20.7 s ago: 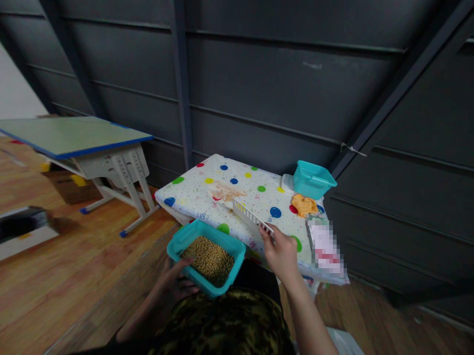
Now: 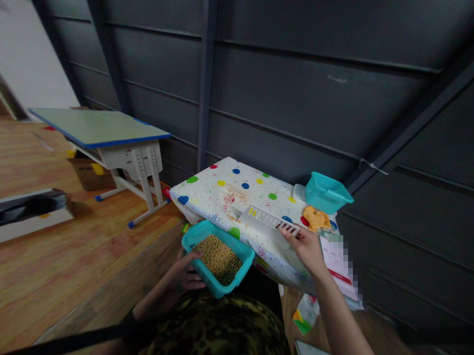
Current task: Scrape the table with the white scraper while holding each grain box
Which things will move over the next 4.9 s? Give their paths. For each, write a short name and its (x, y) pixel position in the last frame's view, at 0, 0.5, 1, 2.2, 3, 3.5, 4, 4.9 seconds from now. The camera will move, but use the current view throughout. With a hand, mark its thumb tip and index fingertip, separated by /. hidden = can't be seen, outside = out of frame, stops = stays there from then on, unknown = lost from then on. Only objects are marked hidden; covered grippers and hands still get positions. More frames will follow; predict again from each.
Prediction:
white slotted scraper: (267, 223) (263, 223) (262, 229) (258, 221) (250, 212) (247, 210) (246, 211) (244, 221)
right hand: (277, 227)/(280, 236) (274, 226)/(274, 233) (272, 231)/(275, 240) (269, 226)/(270, 235) (260, 214)/(264, 227) (256, 215)/(262, 228) (254, 215)/(261, 229) (254, 224)/(259, 235)

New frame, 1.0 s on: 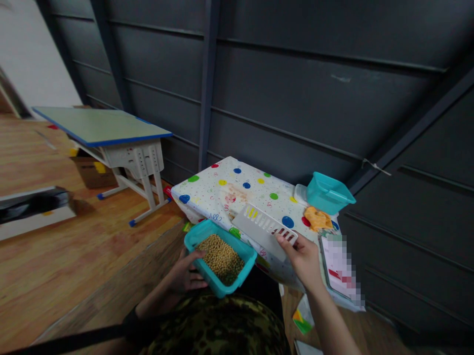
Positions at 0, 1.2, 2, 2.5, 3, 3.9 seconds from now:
white slotted scraper: (264, 229) (260, 221) (251, 211) (249, 210) (247, 210) (245, 220)
right hand: (274, 231)/(276, 240) (270, 225)/(271, 234) (261, 214)/(265, 227) (258, 214)/(264, 227) (256, 214)/(262, 228) (255, 223)/(260, 235)

